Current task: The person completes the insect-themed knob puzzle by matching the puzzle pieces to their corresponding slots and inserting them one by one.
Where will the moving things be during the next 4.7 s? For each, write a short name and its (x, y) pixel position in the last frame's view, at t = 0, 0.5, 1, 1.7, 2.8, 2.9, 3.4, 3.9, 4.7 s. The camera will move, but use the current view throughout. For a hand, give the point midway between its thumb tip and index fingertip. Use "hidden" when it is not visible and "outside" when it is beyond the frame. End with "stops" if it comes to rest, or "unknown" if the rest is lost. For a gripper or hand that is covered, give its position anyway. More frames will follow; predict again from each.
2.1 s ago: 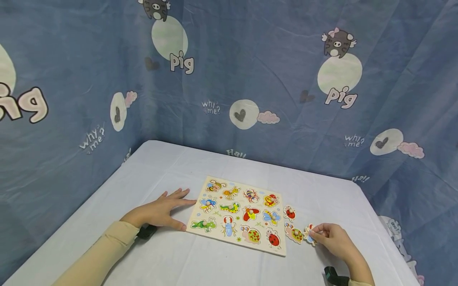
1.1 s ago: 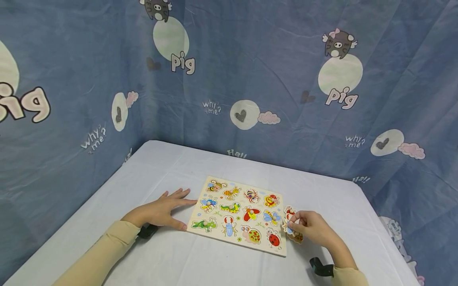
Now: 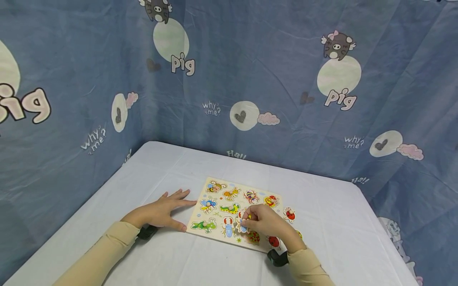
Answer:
blue and red stag beetle puzzle piece: (243, 225) (230, 227) stops
right hand: (236, 222) (224, 225) (222, 226) (222, 228) (229, 222) (232, 220) (249, 214) (263, 218) (280, 225)

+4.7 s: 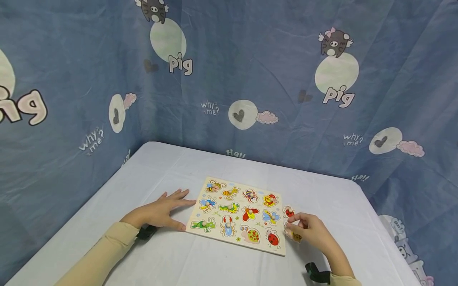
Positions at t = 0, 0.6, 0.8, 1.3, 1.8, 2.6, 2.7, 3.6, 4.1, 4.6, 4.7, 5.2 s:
yellow and pink snail puzzle piece: (294, 234) (293, 232) (293, 232) (293, 233) (293, 233) (283, 231) (280, 231) (264, 231) (252, 234) stops
right hand: (279, 224) (285, 232) (286, 232) (287, 232) (287, 232) (276, 229) (273, 229) (258, 229) (246, 232) stops

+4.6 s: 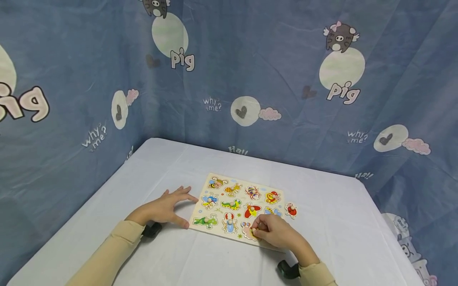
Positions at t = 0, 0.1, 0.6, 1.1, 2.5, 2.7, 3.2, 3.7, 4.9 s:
red ladybug puzzle piece: (291, 210) (291, 210) (291, 210) hidden (292, 210) (292, 210) (292, 210) (295, 215) (291, 225)
right hand: (246, 230) (246, 231) (246, 232) (262, 218) (285, 208) (285, 208) (286, 209) (289, 214) (283, 222)

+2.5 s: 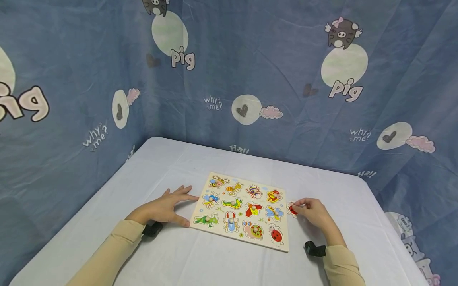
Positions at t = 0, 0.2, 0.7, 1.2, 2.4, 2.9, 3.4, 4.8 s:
red ladybug puzzle piece: (293, 209) (293, 209) (294, 209) (297, 214) (292, 224) (288, 229) (284, 232) (277, 234)
right hand: (286, 207) (286, 207) (288, 208) (290, 213) (285, 221) (279, 225) (275, 230) (266, 232)

